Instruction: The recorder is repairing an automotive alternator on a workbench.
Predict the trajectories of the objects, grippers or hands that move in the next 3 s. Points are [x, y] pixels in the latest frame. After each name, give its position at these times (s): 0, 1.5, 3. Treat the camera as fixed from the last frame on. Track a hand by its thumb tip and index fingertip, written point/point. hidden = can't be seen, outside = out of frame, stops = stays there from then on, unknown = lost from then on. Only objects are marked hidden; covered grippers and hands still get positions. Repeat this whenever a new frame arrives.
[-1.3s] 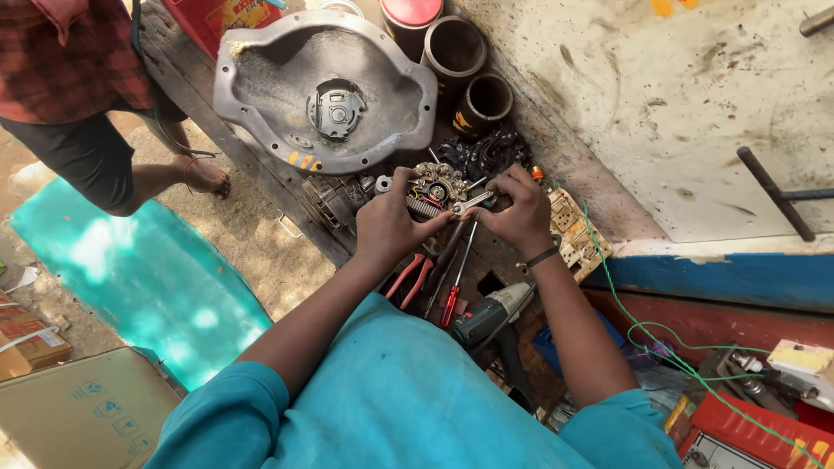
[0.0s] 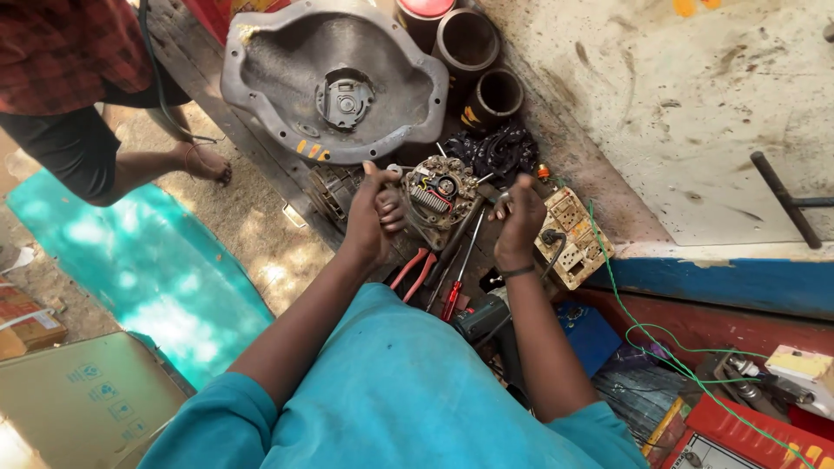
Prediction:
small silver wrench: [507, 206] [426, 136] [474, 240]
round metal alternator cover: [344, 100] [344, 100] [294, 110]
left hand: [373, 171]/[395, 179] [378, 198]/[389, 204] [287, 90]/[271, 92]
right hand: [515, 180]/[506, 207] [410, 128]/[416, 125] [468, 262]/[461, 264]

